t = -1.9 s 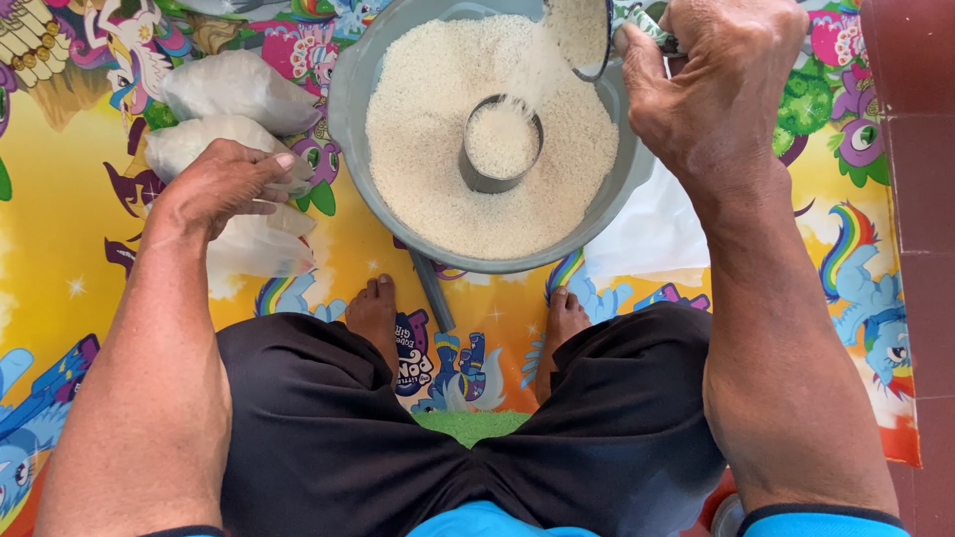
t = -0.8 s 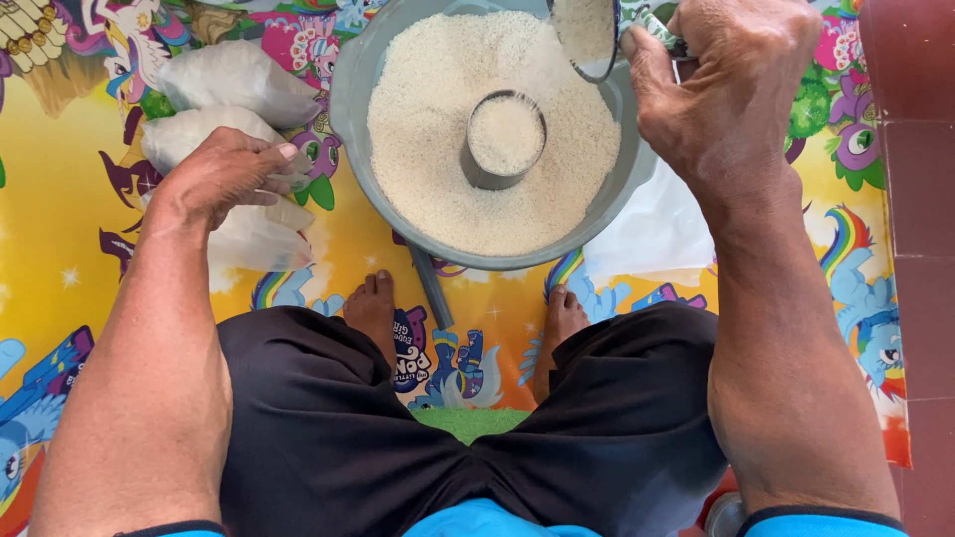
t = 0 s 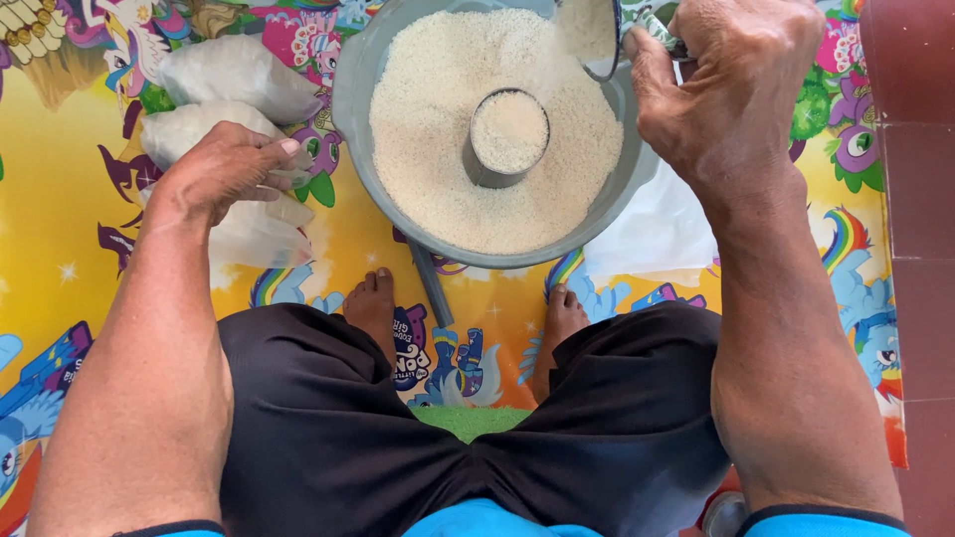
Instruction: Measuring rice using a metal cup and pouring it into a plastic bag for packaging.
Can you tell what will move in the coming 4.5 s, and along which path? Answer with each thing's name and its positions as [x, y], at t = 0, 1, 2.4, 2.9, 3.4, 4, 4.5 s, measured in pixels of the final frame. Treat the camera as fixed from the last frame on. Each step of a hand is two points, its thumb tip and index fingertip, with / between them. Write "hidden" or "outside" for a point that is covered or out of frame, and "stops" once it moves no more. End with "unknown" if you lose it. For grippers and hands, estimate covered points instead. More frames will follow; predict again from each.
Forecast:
green and white enamel mug: [615, 28] [628, 33] [611, 24] [605, 28] [609, 37] [607, 17] [597, 20]
right hand: [631, 30]/[692, 84] [649, 40]/[703, 91] [630, 28]/[672, 62] [622, 33]/[669, 76] [630, 46]/[668, 85] [626, 18]/[648, 30] [614, 15]/[629, 18]

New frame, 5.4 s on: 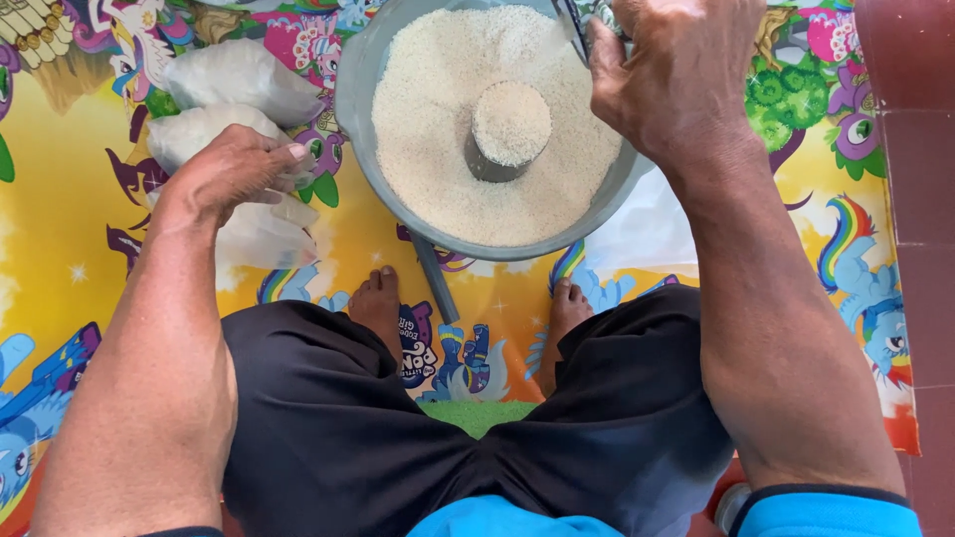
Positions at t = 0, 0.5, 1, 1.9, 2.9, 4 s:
green and white enamel mug: [588, 19] [568, 31] [633, 47] [717, 242] [709, 258] [688, 247]
gray plastic pipe: [434, 277] [434, 277] [434, 277] [434, 277] [433, 285] [414, 252]
left hand: [301, 152]/[300, 166] [314, 156]/[313, 173] [316, 160]/[303, 176] [303, 190]/[270, 191] [446, 291]/[431, 298] [450, 280]/[425, 267]
right hand: [605, 25]/[613, 16] [604, 37]/[604, 37] [660, 26]/[666, 53] [754, 222]/[751, 228] [672, 276]/[680, 289] [565, 209]/[571, 212]

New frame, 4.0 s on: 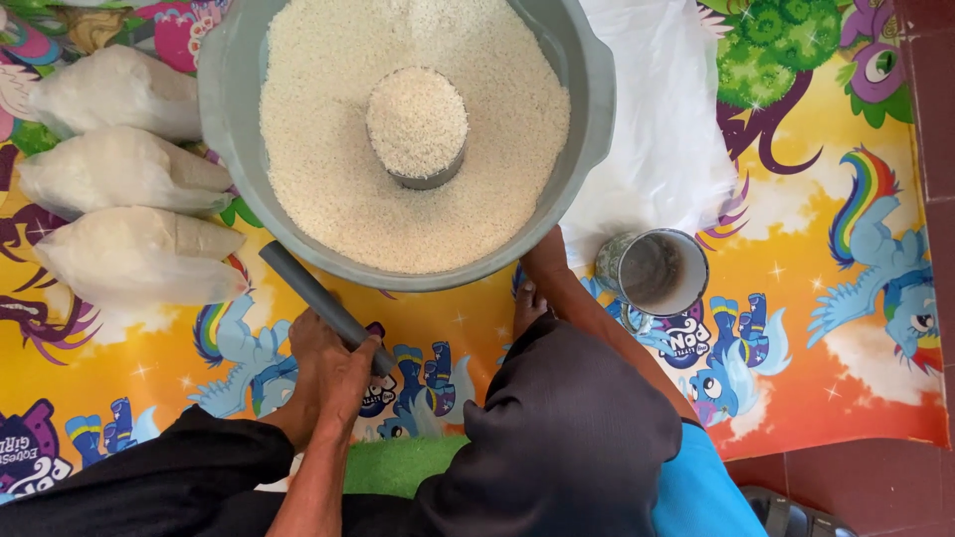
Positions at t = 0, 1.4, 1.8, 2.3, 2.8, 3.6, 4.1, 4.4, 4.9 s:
gray plastic pipe: [327, 309] [92, 147] [362, 97] [400, 45] [411, 63] [404, 82] [406, 88] [405, 88] [406, 97]
left hand: [374, 334]/[346, 321] [195, 233]/[203, 239] [302, 180]/[277, 146] [304, 41]/[292, 29] [315, 42]/[299, 32] [310, 66]/[299, 59] [310, 73]/[301, 72] [311, 79]/[303, 80] [311, 89]/[303, 92]
right hand: [525, 217]/[532, 220] [581, 18]/[558, 14] [482, 24]/outside [510, 65]/[508, 37] [515, 81]/[508, 61] [508, 99]/[498, 79] [509, 98]/[498, 84] [509, 98]/[503, 87] [507, 106]/[503, 94]

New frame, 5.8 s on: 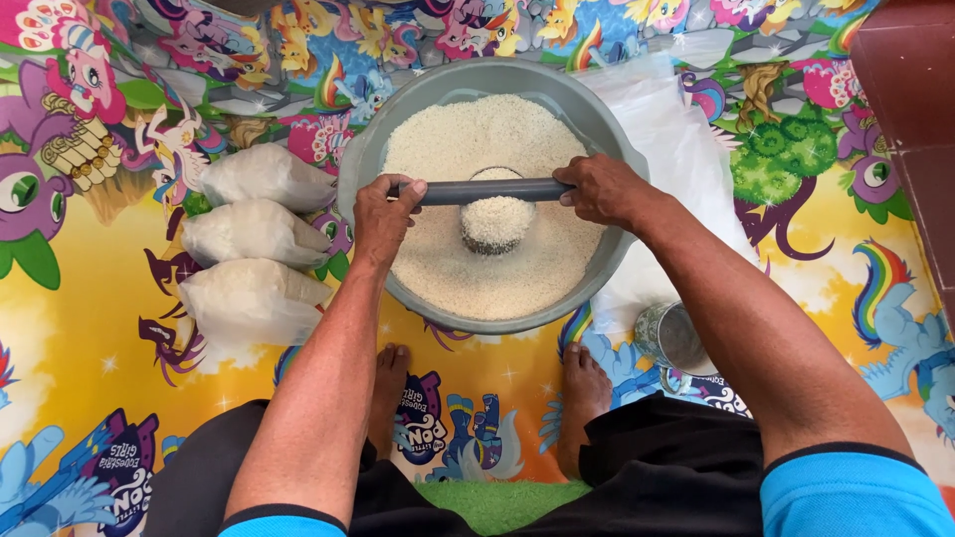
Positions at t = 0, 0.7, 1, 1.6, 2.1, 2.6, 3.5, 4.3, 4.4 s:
gray plastic pipe: [486, 191] [484, 193] [484, 194] [482, 199] [483, 200] [482, 202] [483, 206] stops
left hand: [421, 183]/[412, 187] [421, 186]/[412, 191] [420, 188]/[411, 192] [419, 191]/[411, 197] [419, 193]/[410, 199] [419, 196]/[411, 203] [421, 200]/[412, 207] stops
right hand: [561, 199]/[556, 191] [562, 201]/[557, 195] [561, 202]/[560, 199] [559, 207]/[559, 202] [559, 208]/[565, 208] [560, 210]/[568, 212] [561, 212]/[570, 215] [562, 222]/[567, 220] [561, 223]/[568, 222]

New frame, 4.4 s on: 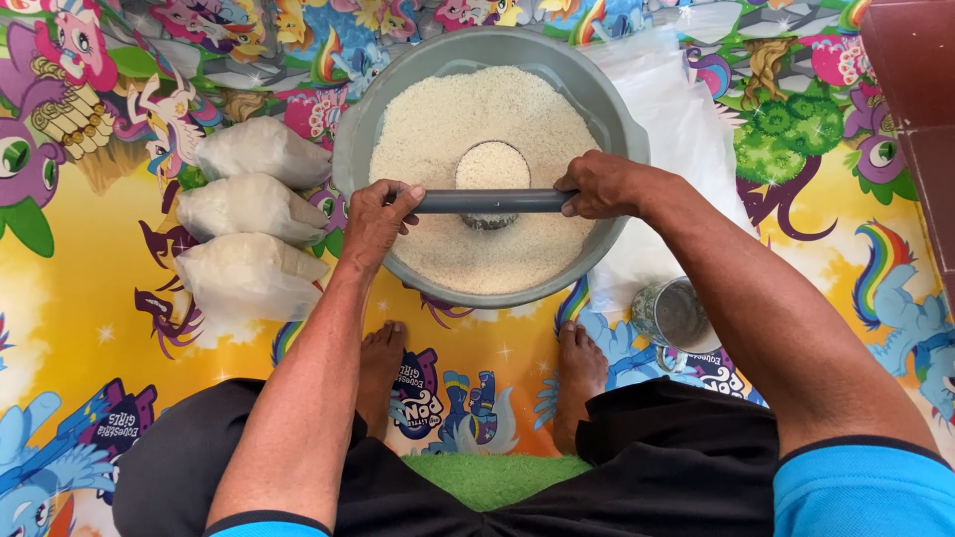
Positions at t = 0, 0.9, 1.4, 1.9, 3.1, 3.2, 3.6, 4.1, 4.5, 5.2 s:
gray plastic pipe: [485, 201] [474, 188] [382, 253] [420, 343] [443, 378] [442, 377] [432, 384] [437, 382] stops
empty clear plastic bag: [683, 146] [683, 146] [683, 146] [683, 146] [683, 146] [683, 146] [683, 146] [690, 156] [691, 160] [730, 148]
left hand: [421, 190]/[413, 197] [413, 192]/[399, 185] [325, 228]/[347, 231] [405, 326]/[412, 339] [444, 352]/[428, 359] [438, 338]/[425, 344] [427, 344]/[404, 337] [429, 351]/[411, 323] [428, 345]/[406, 320] [338, 268]/[346, 279]
right hand: [563, 213]/[571, 211] [557, 194]/[562, 180] [465, 283]/[473, 268] [607, 121]/[605, 131] [638, 259]/[650, 253] [617, 276]/[629, 273] [599, 279]/[622, 256] [629, 269]/[633, 275] [673, 206]/[664, 230] [749, 154]/[747, 172]

